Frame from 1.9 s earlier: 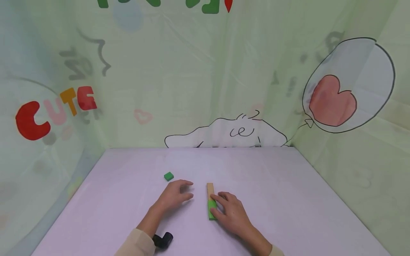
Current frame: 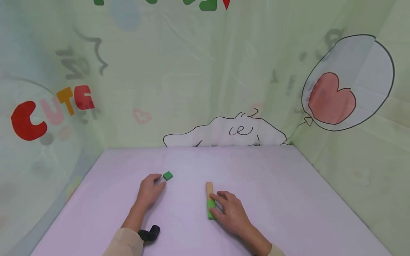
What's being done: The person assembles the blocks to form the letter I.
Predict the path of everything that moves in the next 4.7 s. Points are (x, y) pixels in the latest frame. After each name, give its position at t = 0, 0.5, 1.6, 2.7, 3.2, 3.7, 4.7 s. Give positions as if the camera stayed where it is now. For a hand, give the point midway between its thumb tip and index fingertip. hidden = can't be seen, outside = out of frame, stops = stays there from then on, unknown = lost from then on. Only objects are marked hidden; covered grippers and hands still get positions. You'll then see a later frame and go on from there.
small dark green square block: (167, 176) (167, 176) (167, 176) (172, 174) (174, 172) (178, 172) (186, 172)
left hand: (172, 179) (173, 177) (174, 177) (179, 174) (181, 173) (184, 172) (193, 173)

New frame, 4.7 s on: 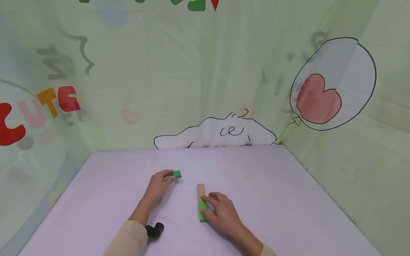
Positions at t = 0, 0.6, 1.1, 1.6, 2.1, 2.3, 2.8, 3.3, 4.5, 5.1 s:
small dark green square block: (177, 174) (179, 174) (182, 173) (184, 174) (187, 174) (187, 174) (189, 174) (193, 174) (196, 174) (198, 174)
left hand: (184, 174) (186, 173) (189, 174) (191, 174) (194, 174) (194, 174) (197, 173) (200, 174) (203, 173) (205, 173)

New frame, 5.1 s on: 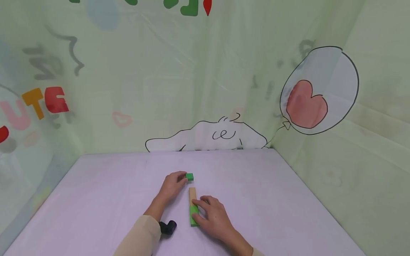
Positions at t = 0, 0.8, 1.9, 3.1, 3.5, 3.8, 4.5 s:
left hand: (196, 176) (198, 178) (198, 180) (197, 181) (194, 181) (190, 182) (181, 191)

